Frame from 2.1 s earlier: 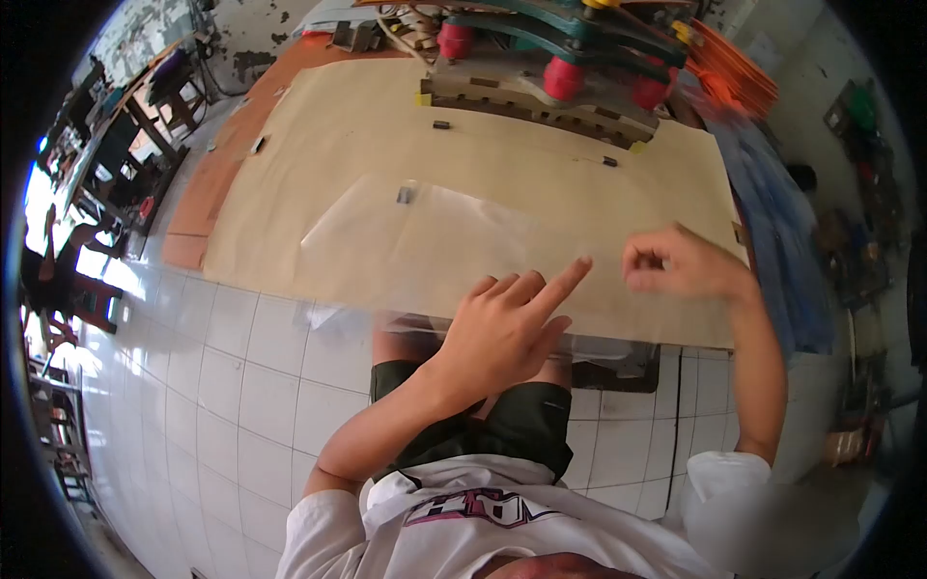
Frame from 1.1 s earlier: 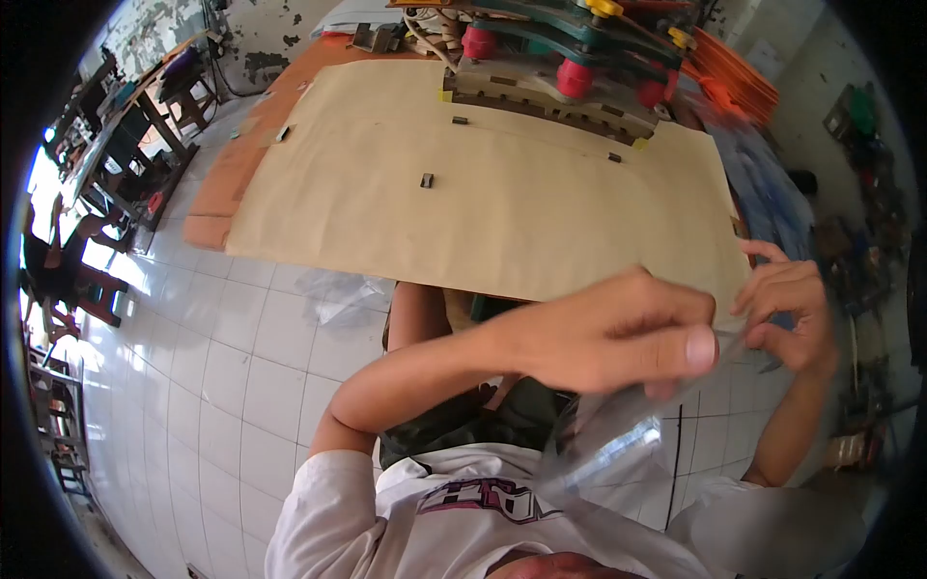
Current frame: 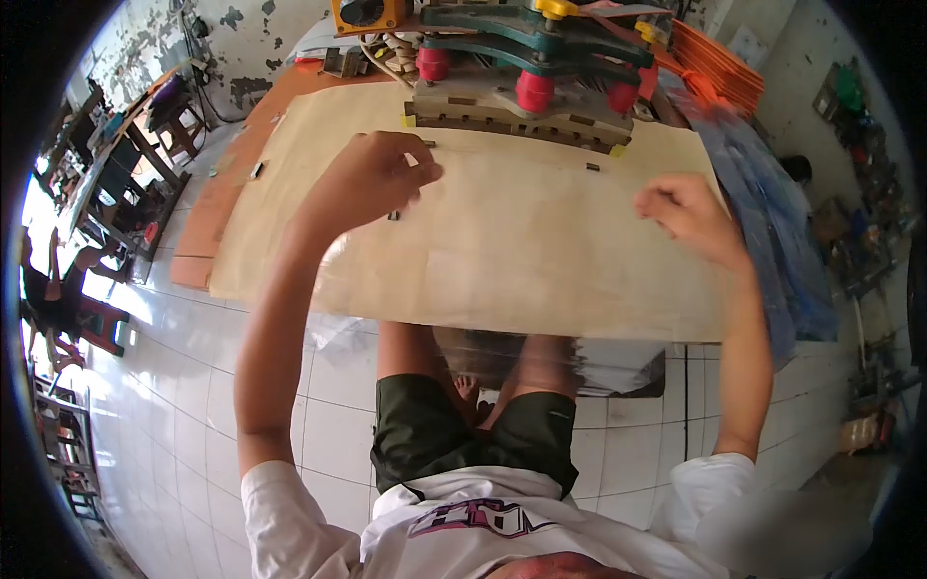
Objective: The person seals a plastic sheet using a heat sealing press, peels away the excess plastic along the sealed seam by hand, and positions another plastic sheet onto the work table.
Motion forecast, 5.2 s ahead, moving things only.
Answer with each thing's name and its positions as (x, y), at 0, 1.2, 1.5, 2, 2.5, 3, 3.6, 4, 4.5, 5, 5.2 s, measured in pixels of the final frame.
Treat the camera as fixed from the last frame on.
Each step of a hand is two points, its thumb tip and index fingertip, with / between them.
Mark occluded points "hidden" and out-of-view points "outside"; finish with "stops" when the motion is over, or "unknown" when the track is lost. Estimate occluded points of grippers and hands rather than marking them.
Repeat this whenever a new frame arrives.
clear plastic sheet: (514, 268) (536, 277) (498, 261) (497, 260) (502, 253) (545, 268) (552, 275) (551, 285) (582, 298) (760, 227) (788, 200)
left hand: (434, 174)/(426, 174) (538, 318)/(537, 267) (537, 317)/(533, 264) (412, 256)/(417, 198) (452, 171)/(465, 149) (534, 293)/(569, 221) (578, 294)/(596, 205) (575, 310)/(606, 228) (589, 322)/(623, 252) (598, 316)/(614, 263) (594, 292)/(594, 245)
right hand: (632, 199)/(639, 217) (661, 190)/(640, 170) (582, 203)/(573, 178) (597, 269)/(593, 227) (599, 270)/(594, 228) (610, 259)/(614, 223) (585, 193)/(606, 234) (574, 217)/(607, 247) (612, 270)/(611, 276) (866, 282)/(858, 278) (872, 267)/(869, 257)

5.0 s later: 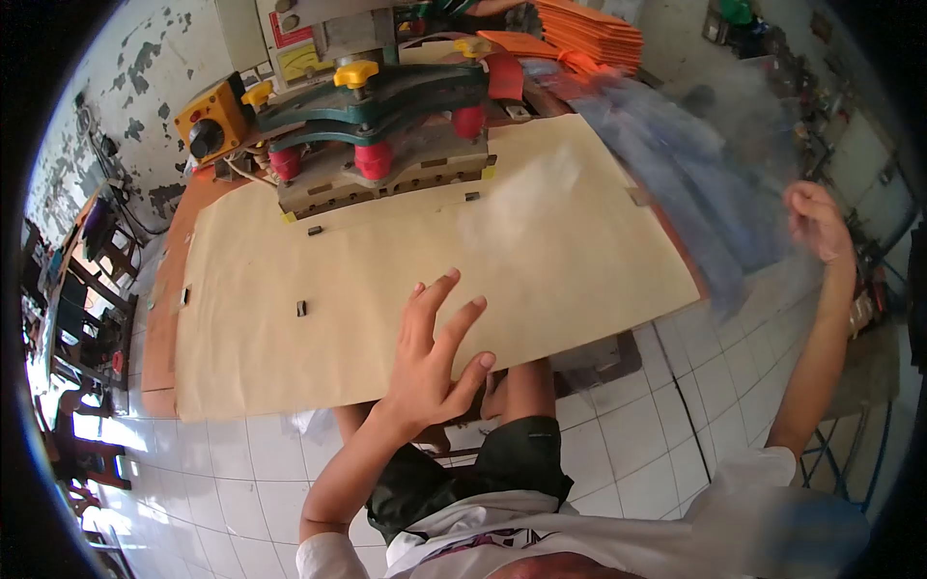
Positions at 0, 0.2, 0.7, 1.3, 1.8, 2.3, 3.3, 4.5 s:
clear plastic sheet: (659, 188) (692, 142) (660, 119) hidden hidden hidden hidden hidden
left hand: (487, 357)/(481, 306) (484, 331)/(473, 285) (491, 322)/(471, 289) (494, 328)/(474, 296) (490, 341)/(472, 304) (489, 338)/(472, 305) unknown
right hand: (796, 197)/(785, 197) (804, 172)/(796, 163) (713, 119)/(708, 115) (709, 132)/(712, 127) (737, 217)/(747, 214) (739, 223)/(743, 220) (749, 211)/(749, 214) (770, 172)/(775, 173)

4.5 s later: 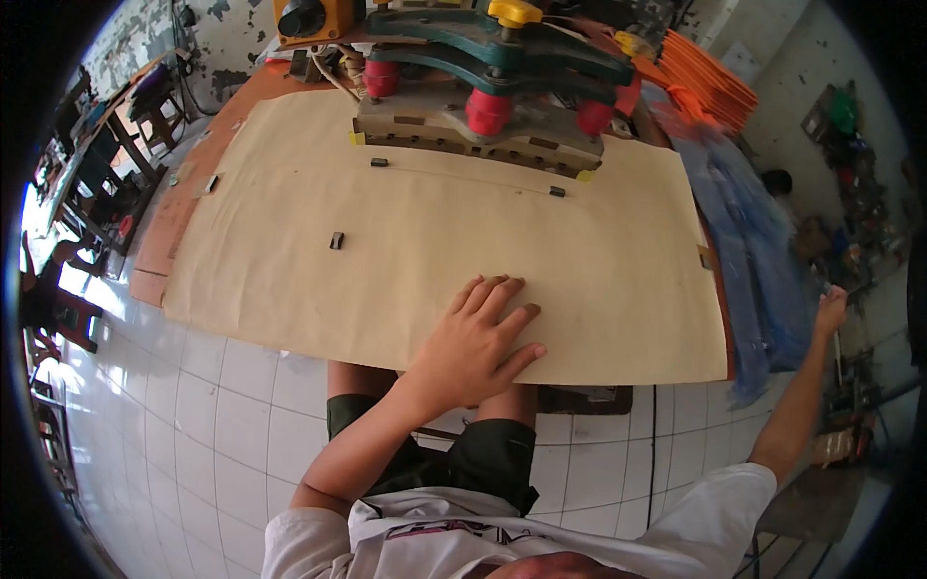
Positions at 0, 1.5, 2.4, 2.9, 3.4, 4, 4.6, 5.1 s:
clear plastic sheet: hidden hidden (786, 242) (761, 296) (734, 282) (726, 231) (656, 288) (621, 287)
left hand: (540, 347)/(533, 309) (545, 346)/(541, 305) (655, 360)/(670, 309) (725, 269)/(700, 237) (695, 217)/(687, 224) (649, 144)/(650, 144) (592, 364)/(612, 345) (591, 363)/(606, 346)
right hand: (826, 286)/(830, 289) (843, 205)/(854, 200) (783, 211)/(783, 201) (674, 293)/(670, 284) (765, 324)/(779, 321) (819, 290)/(811, 293) (827, 291)/(830, 298) (800, 246)/(804, 241)

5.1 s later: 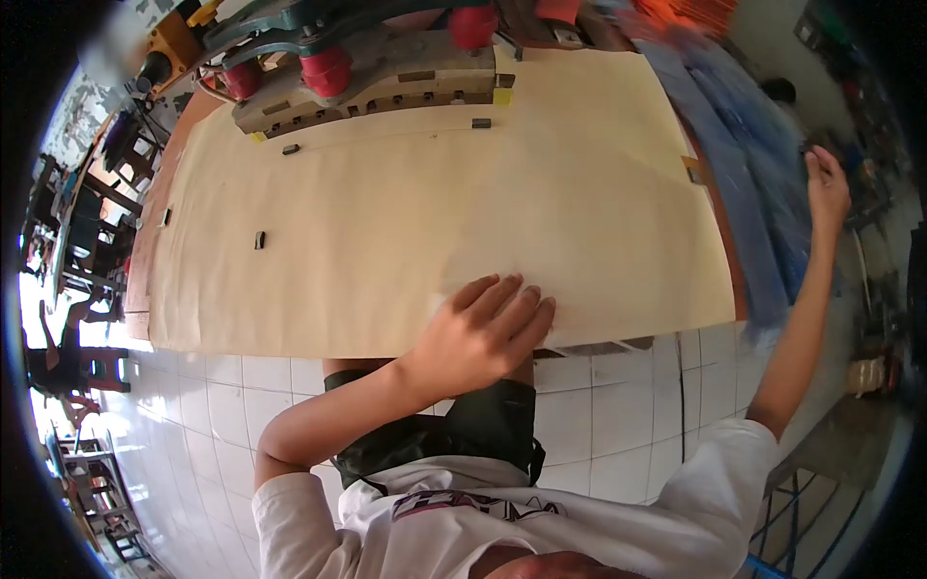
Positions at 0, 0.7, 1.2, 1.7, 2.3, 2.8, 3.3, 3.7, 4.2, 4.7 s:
clear plastic sheet: (558, 224) (406, 299) (352, 301) (352, 286) (304, 306) (380, 264) (460, 243) (433, 248) (398, 298) (374, 297)
clear plastic sheet: hidden hidden hidden hidden (437, 377) (768, 261) (788, 219) hidden hidden hidden
left hand: (532, 325)/(546, 302) (356, 382)/(354, 358) (431, 386)/(442, 365) (425, 374)/(432, 368) (185, 267)/(207, 256) (366, 306)/(363, 298) (448, 311)/(447, 296) (455, 328)/(454, 313) (495, 433)/(500, 424) (273, 255)/(276, 239)
right hand: (811, 151)/(815, 146) (537, 380)/(527, 346) (475, 389)/(471, 346) (474, 366)/(468, 333) (515, 351)/(511, 330) (809, 265)/(804, 252) (838, 230)/(840, 235) (825, 177)/(827, 168) (602, 274)/(580, 257) (509, 226)/(507, 203)

